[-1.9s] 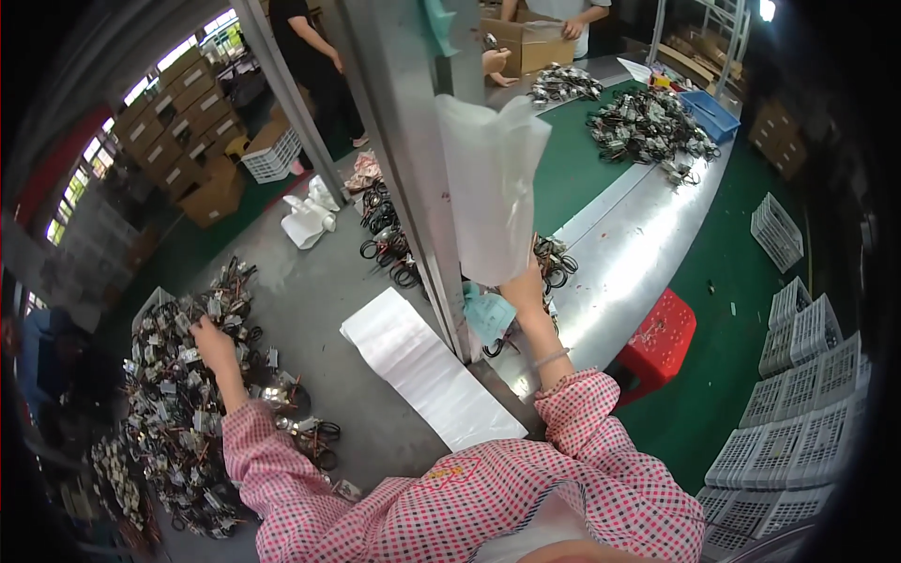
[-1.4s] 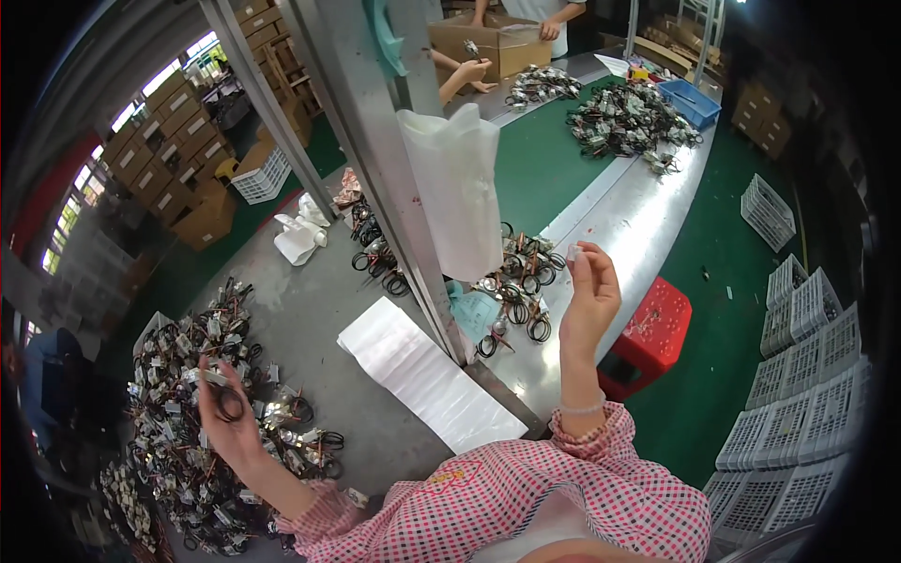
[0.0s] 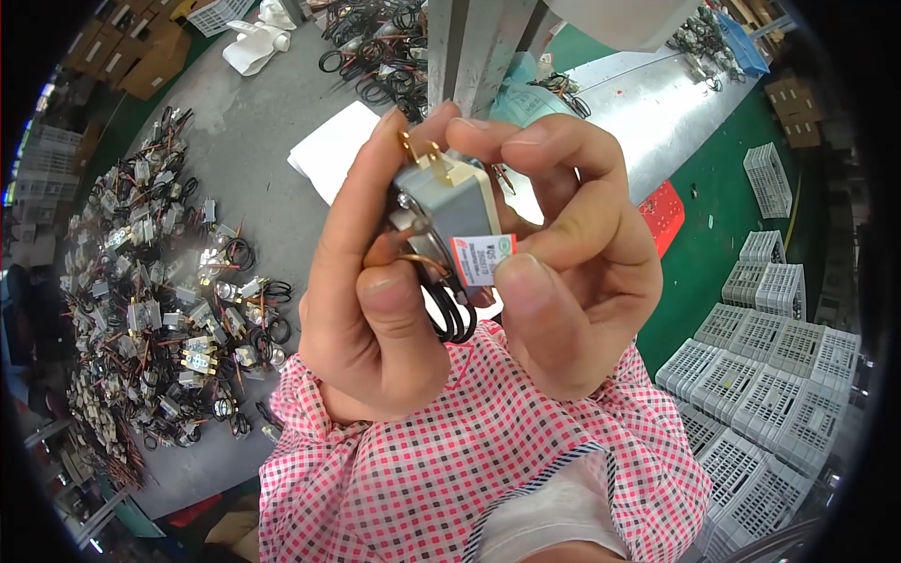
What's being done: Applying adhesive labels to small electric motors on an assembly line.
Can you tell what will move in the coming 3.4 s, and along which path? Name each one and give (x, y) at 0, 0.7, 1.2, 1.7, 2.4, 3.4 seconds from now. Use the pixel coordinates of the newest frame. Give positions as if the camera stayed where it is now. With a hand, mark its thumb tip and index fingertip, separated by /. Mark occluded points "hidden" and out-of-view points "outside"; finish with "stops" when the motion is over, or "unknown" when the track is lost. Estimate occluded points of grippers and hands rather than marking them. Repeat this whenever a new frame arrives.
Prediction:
small grey motor with coiled black wire: (443, 221) (447, 213) (444, 210) (434, 198) (602, 171) hidden
long white strip of label backing paper: (346, 153) (346, 153) (346, 153) (346, 153) (346, 153) (482, 162)
small red-edged adhesive label: (481, 258) (480, 253) (475, 248) (454, 226) hidden hidden
left hand: (368, 314)/(379, 122) (371, 306)/(378, 116) (367, 301)/(381, 117) (378, 260)/(375, 124) (481, 252)/(512, 215) (398, 214)/(400, 191)
right hand: (514, 267)/(508, 260) (510, 260)/(519, 256) (502, 255)/(514, 249) (501, 245)/(508, 220) (613, 178)/(607, 152) (527, 185)/(527, 152)

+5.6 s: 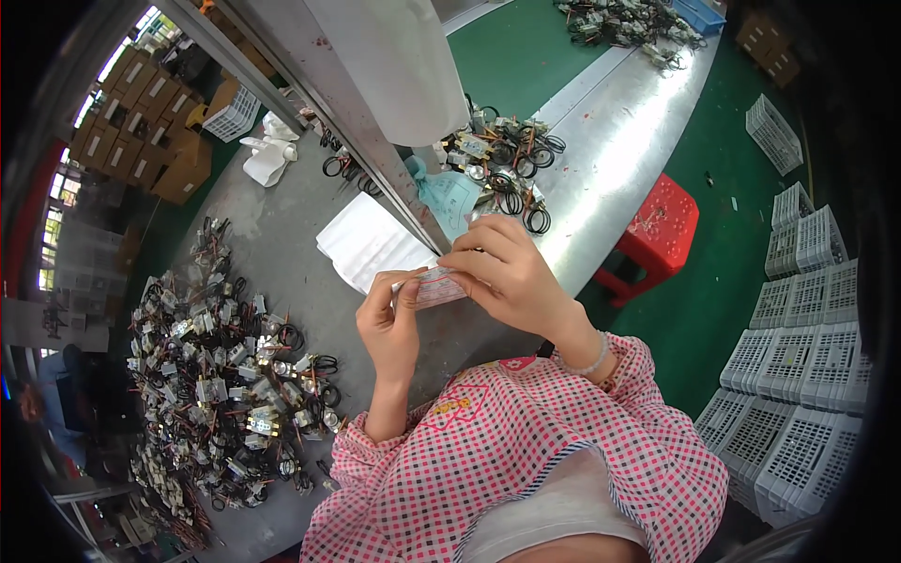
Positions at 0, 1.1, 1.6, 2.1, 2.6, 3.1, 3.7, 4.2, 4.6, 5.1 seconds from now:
long white strip of label backing paper: (387, 256) (398, 253) (386, 252) (382, 250) (369, 251) (367, 252) (368, 253) (388, 273) (377, 245) (377, 245)
small red-edged adhesive label: hidden hidden hidden hidden hidden hidden hidden hidden (429, 345) (410, 358)
small red-edged adhesive label: hidden hidden hidden hidden hidden hidden hidden hidden (423, 326) (398, 337)
small red-edged adhesive label: hidden hidden hidden hidden hidden hidden hidden hidden (428, 276) (395, 277)
small red-edged adhesive label: hidden hidden hidden hidden hidden hidden hidden hidden (446, 276) (410, 272)
left hand: (413, 280)/(417, 276) (414, 271)/(418, 276) (437, 286)/(437, 282) (423, 287)/(429, 277) (423, 294)/(429, 281) (408, 293)/(413, 274) (414, 293)/(405, 267) (390, 312)/(394, 293) (267, 293)/(258, 291) (271, 302)/(258, 290)
right hand: (460, 278)/(455, 262) (477, 264)/(474, 258) (459, 284)/(430, 255) (447, 296)/(417, 270) (434, 298)/(406, 270) (421, 308)/(395, 289) (431, 294)/(406, 280) (437, 322)/(425, 299) (448, 337)/(439, 283) (429, 348)/(406, 277)

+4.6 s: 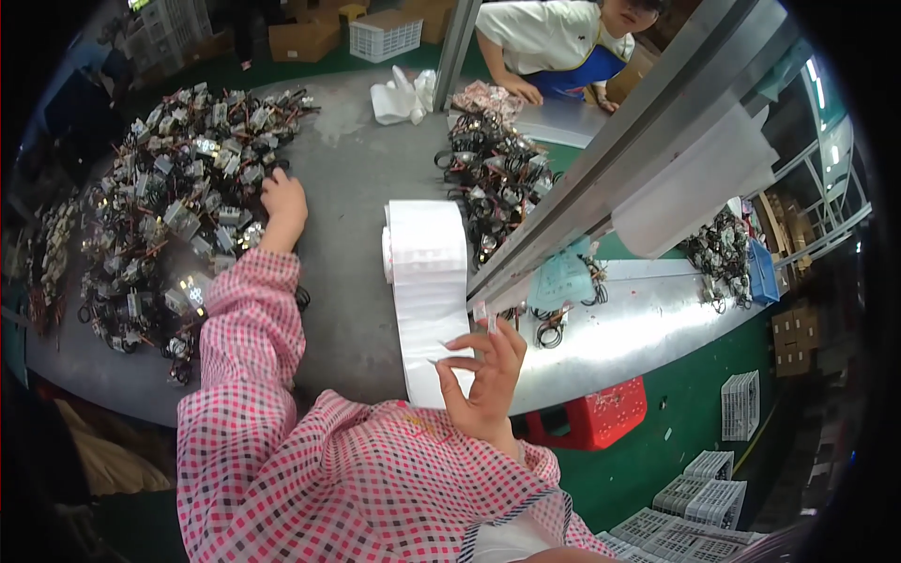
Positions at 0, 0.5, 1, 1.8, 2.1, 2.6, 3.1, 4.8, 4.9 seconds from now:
small grey motor with coiled black wire: (273, 172) (265, 177) (386, 279) (328, 265) (350, 255) (395, 223) (358, 210) (351, 217) (349, 216)
small red-edged adhesive label: (432, 362) (419, 361) (417, 337) (376, 300) (370, 289) (401, 244) (398, 247) (386, 248) (383, 248)
small red-edged adhesive label: (441, 343) (425, 336) (440, 295) (395, 261) (394, 270) (424, 222) (418, 214) (406, 213) (403, 213)
small red-edged adhesive label: (480, 311) (467, 291) (504, 223) (424, 205) (446, 205) (485, 173) (459, 164) (441, 162) (439, 163)
small red-edged adhesive label: (493, 322) (483, 298) (556, 211) (444, 186) (475, 191) (504, 161) (481, 146) (456, 143) (454, 145)
left hand: (293, 193)/(287, 185) (295, 204)/(294, 184) (378, 278)/(395, 233) (332, 294)/(343, 240) (343, 283)/(346, 234) (379, 256)/(378, 210) (362, 244)/(372, 197) (355, 247)/(369, 198) (351, 246)/(367, 197)
right hand: (443, 367)/(494, 325) (433, 364)/(485, 300) (431, 342)/(565, 228) (366, 305)/(483, 203) (383, 291)/(485, 201) (407, 247)/(506, 178) (397, 241)/(505, 164) (380, 241)/(501, 158) (373, 247)/(495, 160)

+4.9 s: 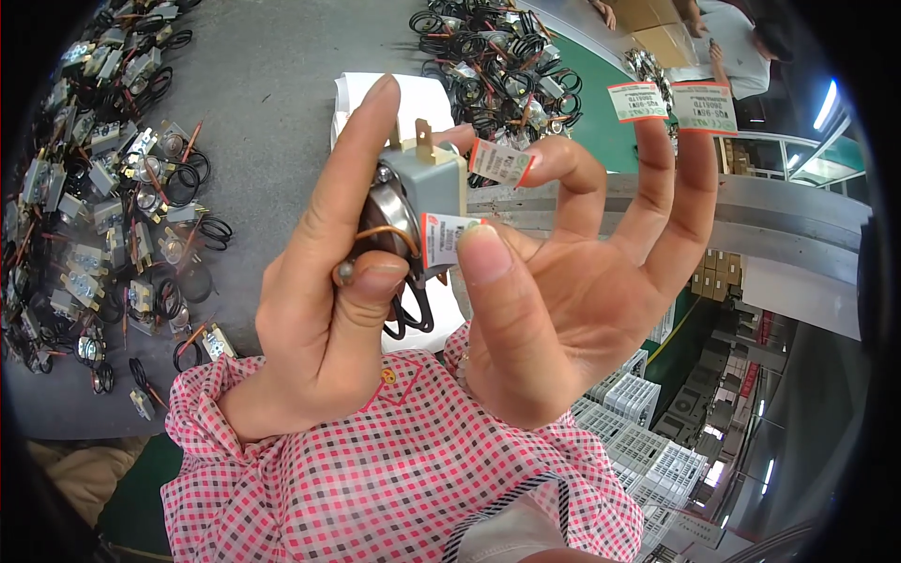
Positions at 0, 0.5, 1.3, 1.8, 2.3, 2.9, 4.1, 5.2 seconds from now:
small grey motor with coiled black wire: (420, 207) (415, 203) (410, 203) (392, 192) hidden (541, 94) hidden hidden
small red-edged adhesive label: (448, 239) (444, 235) (441, 235) (418, 204) hidden hidden hidden hidden
small red-edged adhesive label: (501, 163) (500, 161) (496, 164) (536, 106) (386, 252) (437, 328) (414, 305) hidden
small red-edged adhesive label: (638, 101) (643, 100) (655, 110) (698, 195) hidden hidden hidden hidden
small red-edged adhesive label: (704, 107) (715, 109) (725, 126) (763, 300) hidden hidden hidden hidden
left hand: (392, 262)/(366, 86) (384, 260)/(359, 83) (378, 271)/(355, 82) (379, 228)/(349, 100) unknown
right hand: (443, 254)/(685, 128) (435, 243)/(697, 138) (458, 224)/(708, 152) (435, 229)/(744, 233) (392, 322)/(533, 304) (452, 328)/(537, 307) (430, 298)/(496, 256) (491, 320)/(567, 288)

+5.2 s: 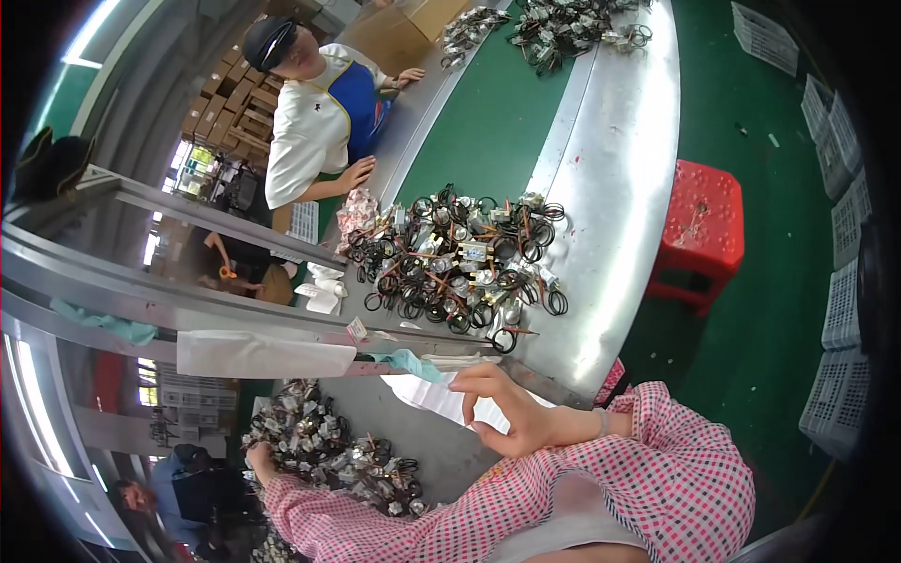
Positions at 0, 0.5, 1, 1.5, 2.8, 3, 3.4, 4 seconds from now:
small grey motor with coiled black wire: (256, 442) (211, 426) (398, 431) (442, 413) (435, 400) (450, 387) (457, 362) (420, 405)
small red-edged adhesive label: hidden (461, 427) (476, 420) (481, 429) (465, 406) (476, 387) (484, 358) (442, 416)
small red-edged adhesive label: hidden hidden (503, 332) (508, 316) (491, 323) (504, 310) (509, 288) (474, 333)
small red-edged adhesive label: hidden hidden (541, 305) (546, 280) (523, 290) (534, 279) (533, 260) (510, 297)
left hand: (265, 440)/(262, 442) (196, 439)/(202, 411) (387, 454)/(356, 382) (412, 445)/(401, 363) (404, 444)/(389, 369) (421, 426)/(409, 355) (431, 392)/(420, 334) (378, 444)/(368, 370)
right hand: (480, 423)/(455, 387) (496, 429)/(514, 341) (489, 433)/(556, 290) (498, 426)/(560, 279) (481, 409)/(534, 294) (492, 390)/(542, 283) (496, 358)/(544, 264) (455, 420)/(534, 296)

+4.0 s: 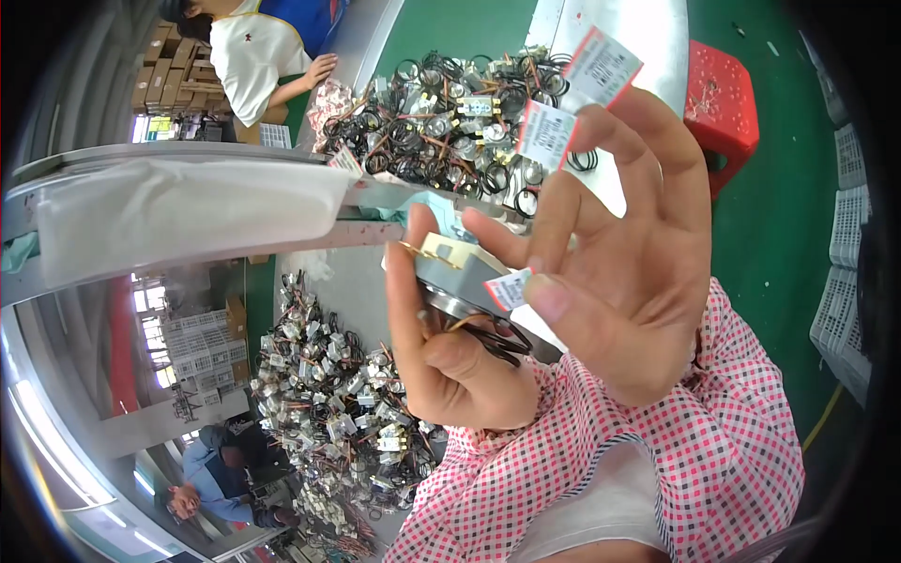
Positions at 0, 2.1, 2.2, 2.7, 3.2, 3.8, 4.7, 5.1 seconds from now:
small grey motor with coiled black wire: (462, 280) (441, 273) (441, 272) (438, 269) (434, 262) (425, 252) (479, 310) (189, 342)
small red-edged adhesive label: (510, 289) (460, 296) (459, 295) (459, 288) (452, 276) (433, 269) hidden hidden
small red-edged adhesive label: (546, 134) (492, 157) (490, 157) (487, 152) (477, 148) (485, 192) (595, 126) (614, 116)
small red-edged adhesive label: (601, 68) (542, 78) (536, 81) (527, 81) (501, 91) (500, 218) (552, 191) (653, 116)
left hand: (406, 361)/(367, 245) (371, 341)/(365, 238) (371, 342)/(363, 238) (370, 339)/(363, 237) (376, 324)/(366, 230) (376, 293)/(379, 226) (433, 333)/(452, 278) (228, 319)/(191, 340)
right hand: (533, 292)/(623, 82) (497, 296)/(570, 83) (494, 310)/(567, 85) (488, 293)/(556, 84) (477, 272)/(525, 95) (467, 270)/(495, 193) (485, 321)/(554, 189) (584, 218)/(646, 125)

